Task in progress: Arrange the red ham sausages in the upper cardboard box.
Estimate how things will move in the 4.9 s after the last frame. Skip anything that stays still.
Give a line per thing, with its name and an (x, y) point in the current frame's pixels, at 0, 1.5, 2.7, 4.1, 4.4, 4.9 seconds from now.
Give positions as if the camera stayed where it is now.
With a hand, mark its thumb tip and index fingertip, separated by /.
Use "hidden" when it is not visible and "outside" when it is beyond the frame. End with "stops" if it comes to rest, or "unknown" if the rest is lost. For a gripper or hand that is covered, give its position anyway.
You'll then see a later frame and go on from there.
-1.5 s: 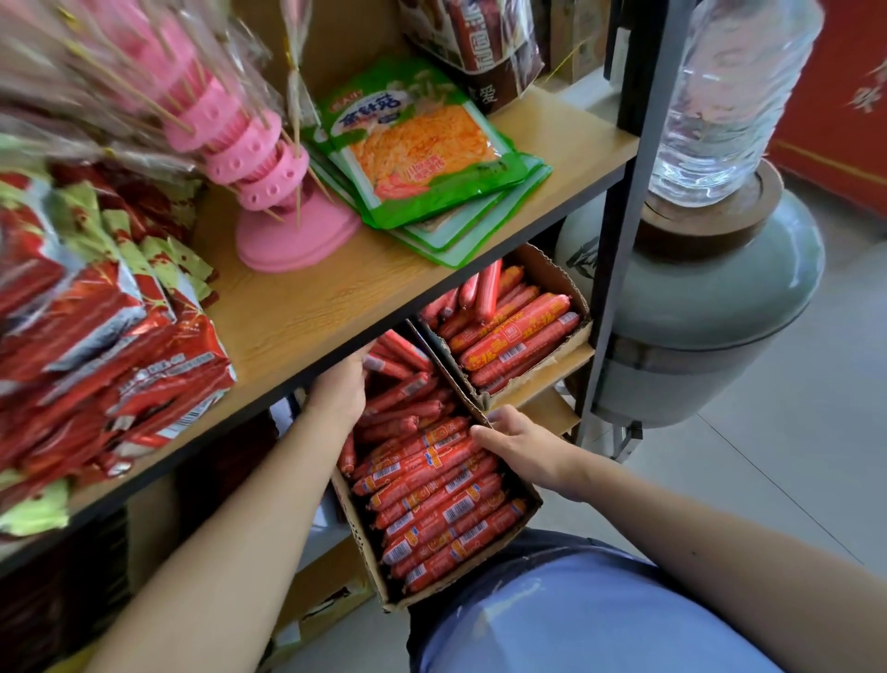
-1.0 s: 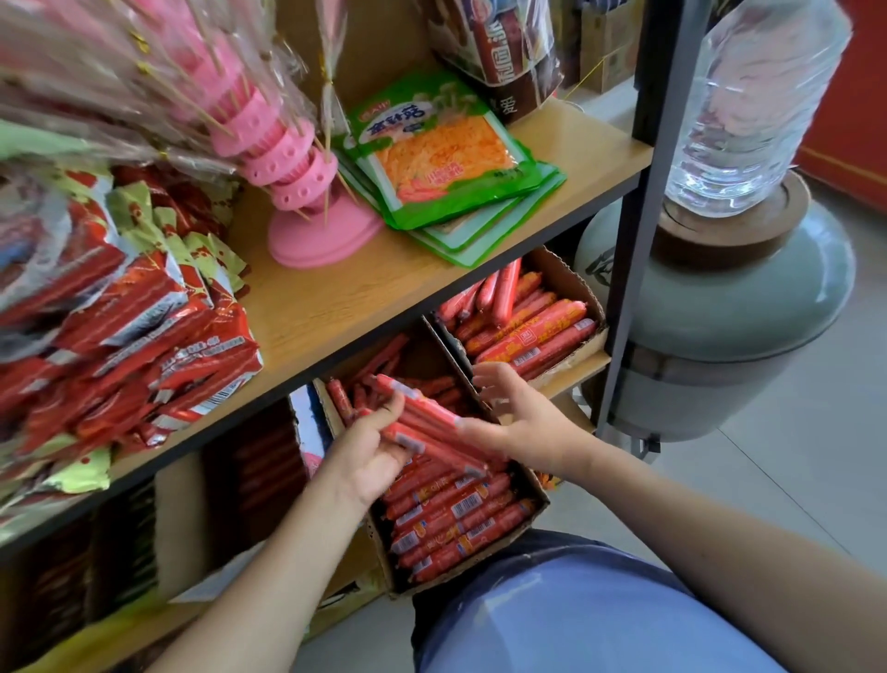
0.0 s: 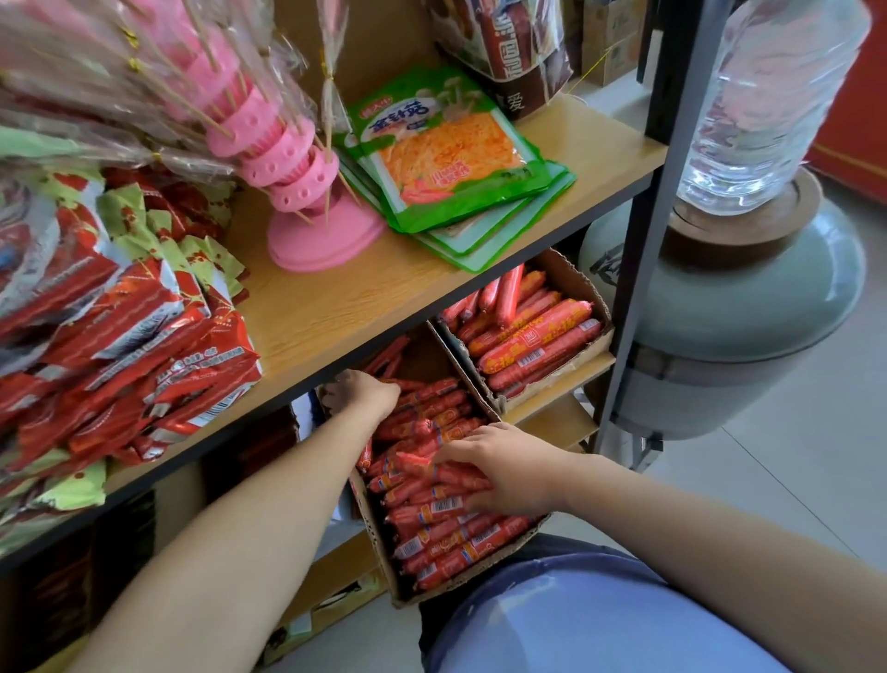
pair of red ham sausages: hidden (401, 369) (407, 373) (427, 381) (409, 367) hidden
left hand: (399, 390)/(336, 375) (376, 387)/(393, 359) (394, 411)/(408, 382) (444, 385)/(434, 392) (417, 367)/(411, 347) (407, 409)/(392, 382)
right hand: (462, 502)/(430, 453) (462, 500)/(440, 479) (465, 494)/(439, 475) (465, 478)/(445, 465) stops

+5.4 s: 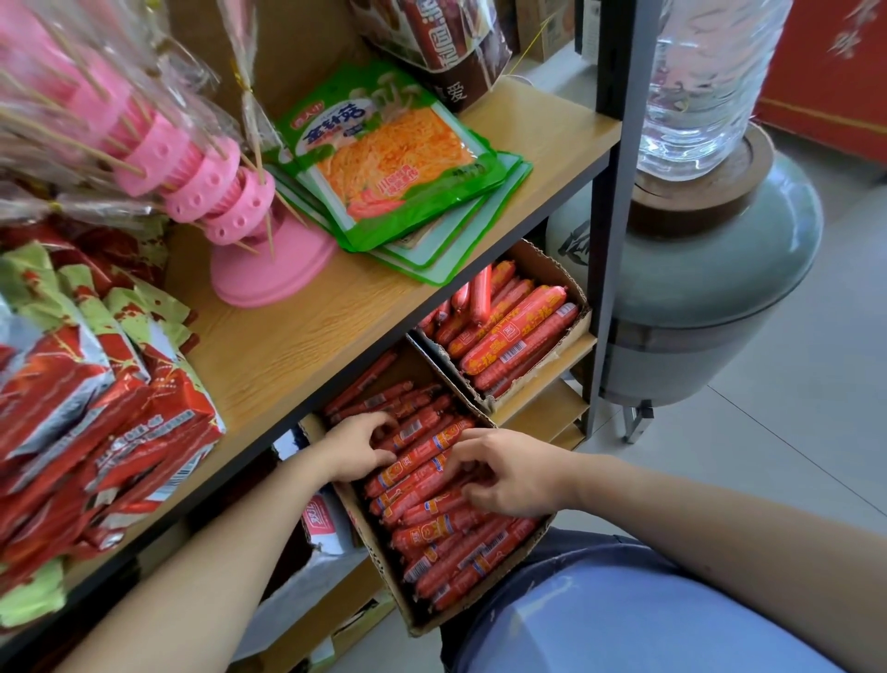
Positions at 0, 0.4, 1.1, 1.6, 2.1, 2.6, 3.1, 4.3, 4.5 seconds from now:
left hand: (397, 453)/(397, 420) (384, 427)/(382, 390) (387, 439)/(354, 404) (372, 399)/(366, 404) (381, 424)/(375, 422) (378, 425)/(346, 403) (418, 405)/(396, 396) (375, 405)/(358, 412) (374, 409)/(346, 401)

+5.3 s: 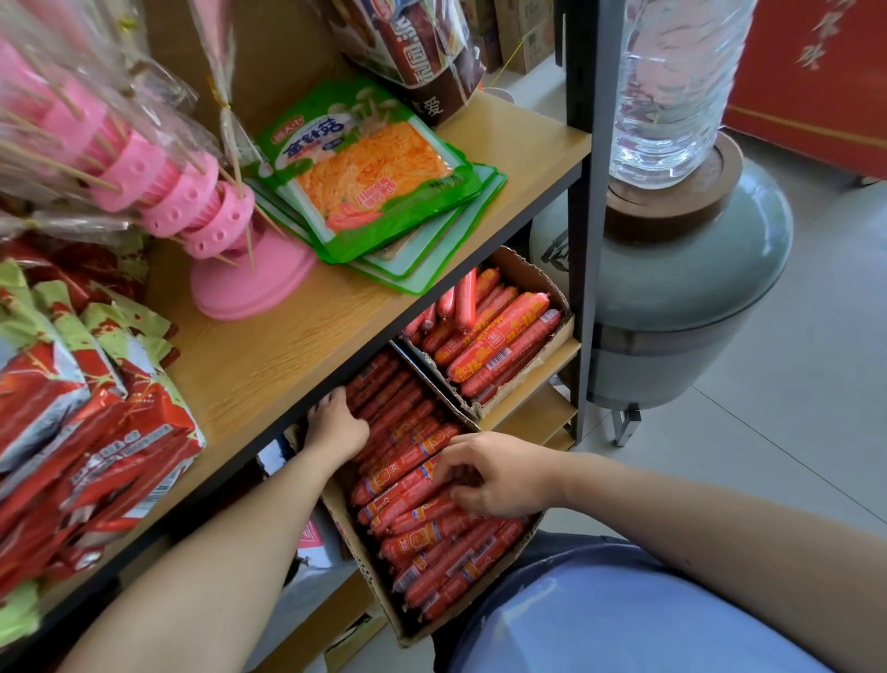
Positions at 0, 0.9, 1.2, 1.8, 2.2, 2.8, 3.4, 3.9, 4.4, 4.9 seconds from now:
left hand: (359, 419)/(343, 387) (396, 418)/(360, 390) (394, 421)/(375, 389) (384, 413)/(375, 408) (362, 423)/(341, 401) (414, 452)/(411, 438) (384, 425)/(375, 413) (457, 530)/(453, 463) (426, 463)/(403, 406) (379, 419)/(357, 390)
right hand: (452, 491)/(434, 479) (448, 488)/(432, 478) (450, 489)/(434, 479) (450, 487)/(434, 477) (451, 487)/(436, 476) (465, 448)/(444, 452) (477, 432)/(457, 436) (460, 446)/(456, 431) (456, 447)/(453, 414) (463, 447)/(458, 412)

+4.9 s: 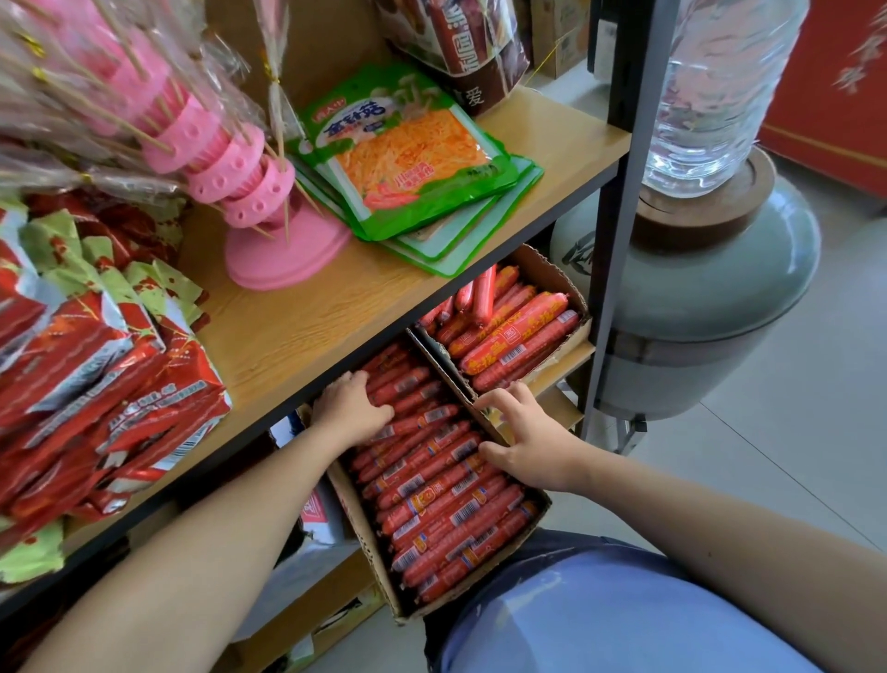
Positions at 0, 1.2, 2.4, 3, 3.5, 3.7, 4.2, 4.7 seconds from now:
left hand: (391, 406)/(371, 376) (364, 403)/(336, 402) (362, 382)/(360, 391) (356, 396)/(354, 400) (408, 414)/(406, 402) (435, 431)/(425, 413) (482, 553)/(478, 443) (429, 435)/(425, 397)
right hand: (474, 439)/(471, 404) (453, 445)/(466, 399) (458, 445)/(470, 401) (459, 446)/(472, 402) (456, 450)/(470, 402) (457, 449)/(470, 404) (466, 439)/(472, 406) (464, 429)/(472, 407)

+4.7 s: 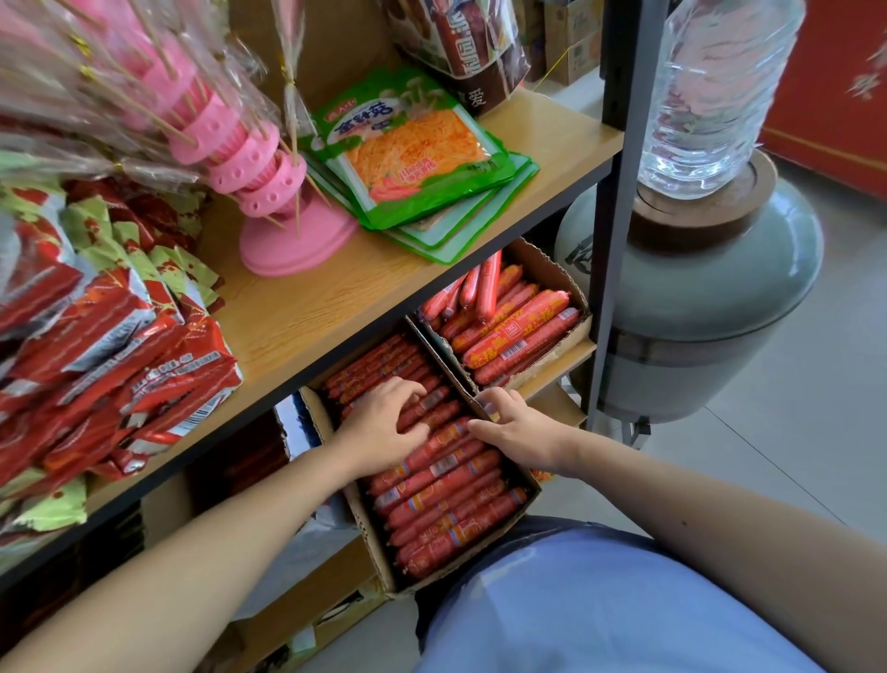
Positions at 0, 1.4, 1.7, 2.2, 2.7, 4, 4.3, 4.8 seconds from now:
left hand: (430, 424)/(428, 388) (384, 370)/(370, 346) (378, 366)/(367, 366) (389, 373)/(376, 358) (432, 479)/(424, 457) (471, 451)/(459, 453) (503, 516)/(497, 476) (480, 500)/(479, 463)
right hand: (464, 418)/(473, 399) (465, 426)/(477, 399) (469, 431)/(481, 399) (472, 439)/(482, 407) (484, 411)/(482, 454) (484, 398)/(482, 445) (485, 389)/(479, 438) (496, 387)/(473, 443)

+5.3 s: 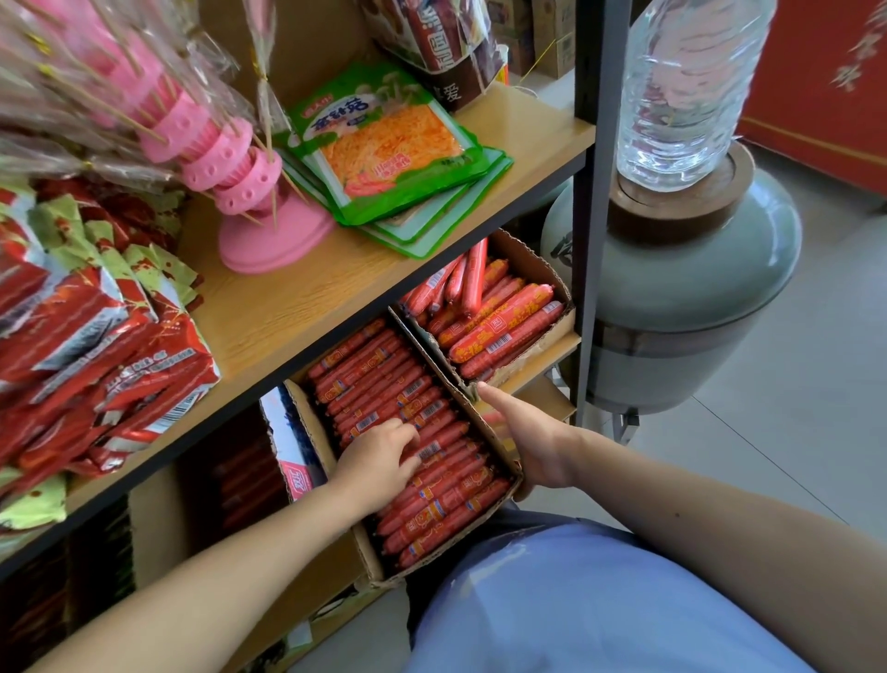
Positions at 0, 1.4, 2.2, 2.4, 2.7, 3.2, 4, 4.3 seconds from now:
long cardboard box of red sausages: (402, 441) (401, 434) (382, 402) (380, 407) stops
cardboard box of thick red sausages: (489, 308) (489, 308) (489, 308) (489, 308) (489, 308) (490, 320) (504, 326) (519, 341)
left hand: (424, 452)/(420, 436) (365, 492)/(369, 468) (416, 476)/(371, 416) (437, 471)/(394, 423) (426, 377)/(407, 360) (540, 357)/(522, 356) (556, 386)/(557, 392) (579, 409)/(575, 415)
right hand: (478, 383)/(464, 434) (487, 416)/(469, 453) (477, 377)/(479, 396) (477, 391)/(476, 413) (535, 383)/(529, 397) (565, 328)/(558, 340) (583, 314)/(569, 338) (592, 329)/(575, 352)

